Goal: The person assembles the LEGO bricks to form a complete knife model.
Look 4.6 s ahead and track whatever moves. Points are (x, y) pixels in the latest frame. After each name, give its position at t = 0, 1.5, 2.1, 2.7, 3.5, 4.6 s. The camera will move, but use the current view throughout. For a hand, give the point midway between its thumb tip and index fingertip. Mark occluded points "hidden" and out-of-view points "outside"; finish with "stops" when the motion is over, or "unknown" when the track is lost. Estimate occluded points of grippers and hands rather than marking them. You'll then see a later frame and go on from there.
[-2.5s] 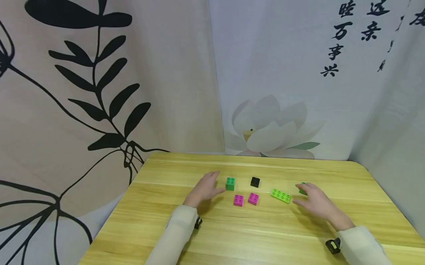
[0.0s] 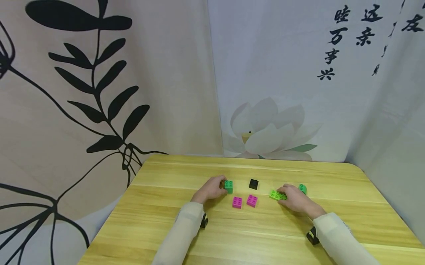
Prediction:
green LEGO brick: (228, 187) (234, 201) (244, 208) (250, 214) (252, 221) (257, 225)
long lime green LEGO plate: (278, 196) (277, 198) (276, 200) (274, 205) (267, 214) (260, 216)
left hand: (224, 188) (231, 203) (241, 210) (246, 217) (247, 223) (250, 222)
right hand: (273, 196) (272, 198) (270, 200) (268, 205) (261, 215) (257, 218)

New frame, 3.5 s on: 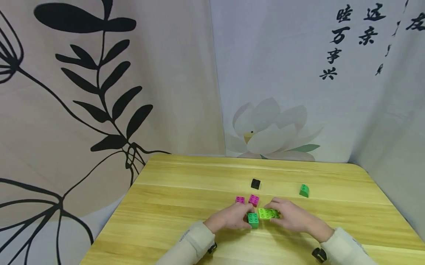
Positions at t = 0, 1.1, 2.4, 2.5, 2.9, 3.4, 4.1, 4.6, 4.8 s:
green LEGO brick: (253, 220) (259, 224) stops
long lime green LEGO plate: (268, 213) (262, 216) stops
left hand: (249, 223) (252, 221) (253, 219) (253, 220) (253, 220) (254, 219) (254, 220) (246, 215) (242, 206)

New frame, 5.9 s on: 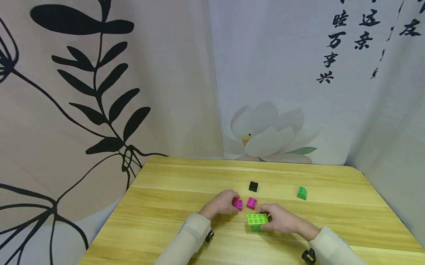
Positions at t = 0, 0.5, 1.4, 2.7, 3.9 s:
pink square LEGO brick: (238, 205) (238, 205) (238, 203) (253, 212) (257, 215)
left hand: (235, 205) (235, 206) (236, 205) (251, 215) (256, 216)

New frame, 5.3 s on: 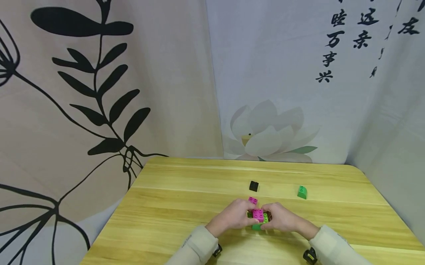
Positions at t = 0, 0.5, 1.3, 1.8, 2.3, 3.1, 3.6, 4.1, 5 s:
left hand: (256, 218) (255, 217) (244, 210) (243, 202) (247, 200) (249, 200) (246, 200) (245, 199) (249, 201)

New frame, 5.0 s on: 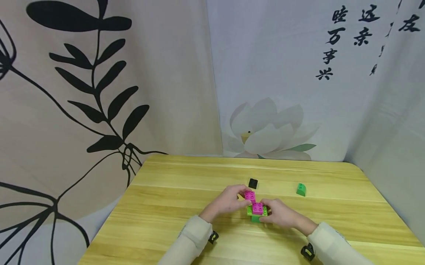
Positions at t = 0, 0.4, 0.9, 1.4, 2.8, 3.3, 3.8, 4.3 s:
pink square LEGO brick: (250, 197) (253, 200) (257, 202) stops
left hand: (249, 198) (252, 201) (255, 204) stops

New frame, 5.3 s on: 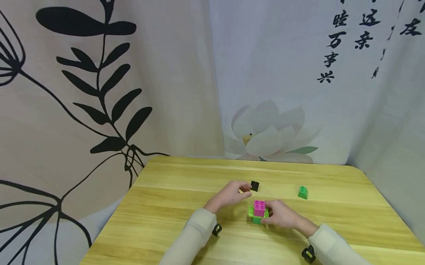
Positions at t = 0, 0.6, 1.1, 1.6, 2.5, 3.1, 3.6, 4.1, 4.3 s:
black square LEGO brick: (254, 186) (254, 186) (254, 186) (254, 185) (251, 190) (249, 191) (252, 194) (256, 197) (257, 199)
left hand: (248, 190) (249, 186) (251, 186) (253, 185) (248, 191) (247, 191) (249, 193) (253, 197) (254, 198)

